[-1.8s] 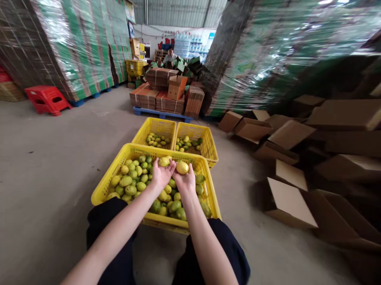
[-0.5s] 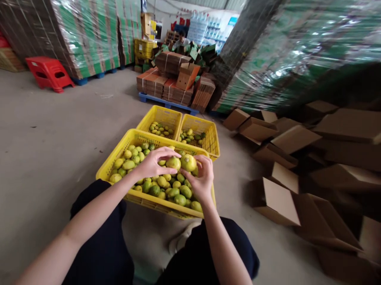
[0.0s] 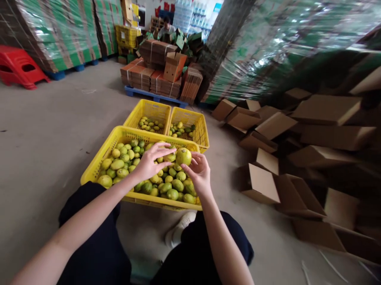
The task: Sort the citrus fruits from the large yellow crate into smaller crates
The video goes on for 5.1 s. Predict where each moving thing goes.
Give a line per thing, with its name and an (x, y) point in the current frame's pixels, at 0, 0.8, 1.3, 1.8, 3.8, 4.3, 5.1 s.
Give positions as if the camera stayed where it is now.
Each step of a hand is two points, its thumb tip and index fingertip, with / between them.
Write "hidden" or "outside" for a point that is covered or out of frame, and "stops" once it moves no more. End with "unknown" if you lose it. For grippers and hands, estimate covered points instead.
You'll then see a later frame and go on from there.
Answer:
small yellow lemon: (169, 156) (159, 154) (150, 149) (143, 238) hidden hidden hidden
large yellow lemon: (183, 157) (173, 156) (181, 155) (198, 168) hidden hidden hidden
left hand: (172, 164)/(177, 152) (162, 147)/(163, 149) (151, 135)/(157, 136) (139, 251)/(143, 250) unknown
right hand: (181, 166)/(190, 157) (178, 151)/(172, 148) (194, 146)/(183, 142) (201, 159)/(197, 156) (148, 233)/(147, 222) (153, 229)/(151, 223) (188, 171)/(190, 171)

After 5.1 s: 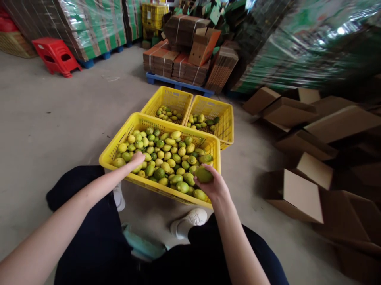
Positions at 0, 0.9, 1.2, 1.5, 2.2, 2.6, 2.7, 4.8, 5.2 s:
large yellow-green lemon: (204, 175) (207, 159) (192, 156) (185, 152) (186, 145) (183, 153) (183, 150) (184, 154) (181, 156)
small dark green citrus: hidden (164, 151) (171, 147) (165, 144) (170, 139) (166, 147) (168, 144) hidden (158, 145)
left hand: (150, 159)/(149, 158) (164, 154)/(163, 149) (170, 154)/(170, 140) (171, 151)/(171, 137) (174, 146)/(171, 133) (167, 134)/(171, 150) (169, 133)/(171, 142) unknown
right hand: (201, 163)/(204, 165) (208, 151)/(208, 150) (186, 161)/(195, 150) (178, 155)/(183, 149) (175, 147)/(187, 136) (187, 139)/(178, 149) (188, 136)/(181, 143) (190, 139)/(181, 145) (182, 141)/(180, 142)

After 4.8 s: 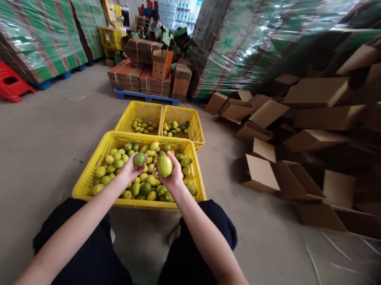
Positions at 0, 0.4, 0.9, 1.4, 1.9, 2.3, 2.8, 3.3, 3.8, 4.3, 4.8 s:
large yellow-green lemon: (164, 165) (162, 167) (164, 167) (160, 159) (164, 155) (162, 154) (171, 156) (174, 162) (169, 161) stops
small dark green citrus: hidden (139, 161) (140, 159) (142, 153) (144, 152) (146, 154) (146, 154) (153, 158) (149, 160) (146, 160) (154, 159)
right hand: (167, 150)/(160, 157) (160, 153)/(159, 154) (167, 158)/(163, 155) (164, 153)/(159, 153) (159, 160)/(161, 146) (161, 161)/(160, 149) (173, 147)/(172, 148) (179, 153)/(175, 155) (170, 152)/(164, 151) (168, 153)/(165, 153) (169, 151)/(167, 154)

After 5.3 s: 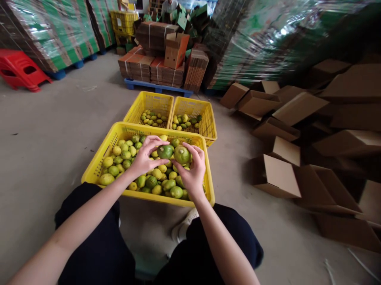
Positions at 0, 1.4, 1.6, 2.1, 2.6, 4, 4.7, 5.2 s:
large yellow-green lemon: (182, 154) (180, 158) (179, 158) (180, 157) (186, 150) (219, 166) (160, 204) (169, 185)
small dark green citrus: (166, 151) (168, 152) (167, 151) (163, 151) (162, 149) (144, 252) hidden hidden
left hand: (169, 161)/(168, 144) (166, 152)/(165, 148) (165, 152)/(166, 147) (159, 143)/(164, 151) (167, 159)/(160, 143) (152, 258)/(155, 251) (138, 199)/(141, 196) (138, 195)/(141, 187)
right hand: (174, 159)/(182, 145) (186, 146)/(180, 149) (185, 148)/(179, 150) (186, 152)/(176, 152) (176, 153)/(191, 144) (228, 158)/(221, 154) (152, 191)/(151, 195) (172, 175)/(172, 172)

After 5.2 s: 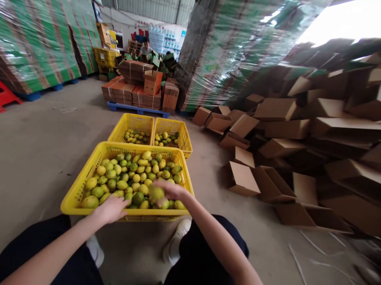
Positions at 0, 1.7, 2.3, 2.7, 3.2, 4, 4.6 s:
large pale yellow lemon: hidden hidden hidden hidden (121, 170) (117, 168) (134, 168)
right hand: (158, 184)/(158, 181) (152, 190)/(151, 190) (154, 202)/(153, 194) (158, 206)/(152, 198) (157, 205)/(153, 197) unknown

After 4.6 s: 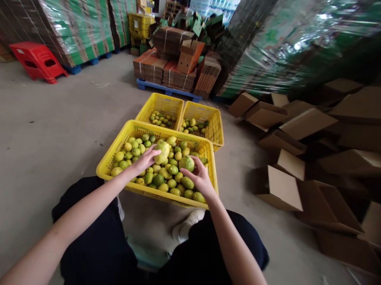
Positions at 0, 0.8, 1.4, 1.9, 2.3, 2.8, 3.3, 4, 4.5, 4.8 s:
large pale yellow lemon: (161, 153) (174, 153) (171, 157) (171, 151) (172, 154) (187, 164) (193, 154) (187, 155) (183, 158) (182, 160)
light green lemon: (186, 165) (190, 157) (186, 160) (188, 153) (179, 163) (172, 165) (170, 152) (169, 151) (167, 152) (161, 155)
left hand: (162, 150)/(164, 145) (177, 164)/(177, 145) (171, 146)/(175, 155) (173, 164)/(170, 143) (176, 156)/(174, 149) (175, 164)/(175, 157) (176, 160)/(173, 145) (176, 159)/(174, 143) (166, 146)/(169, 146) (164, 142)/(166, 149)
right hand: (181, 168)/(185, 158) (182, 163)/(187, 150) (188, 149)/(180, 157) (182, 160)/(191, 146) (179, 154)/(176, 150) (192, 156)/(177, 157) (185, 152)/(189, 148) (181, 154)/(184, 147) (183, 153)/(184, 152) (183, 152)/(180, 152)

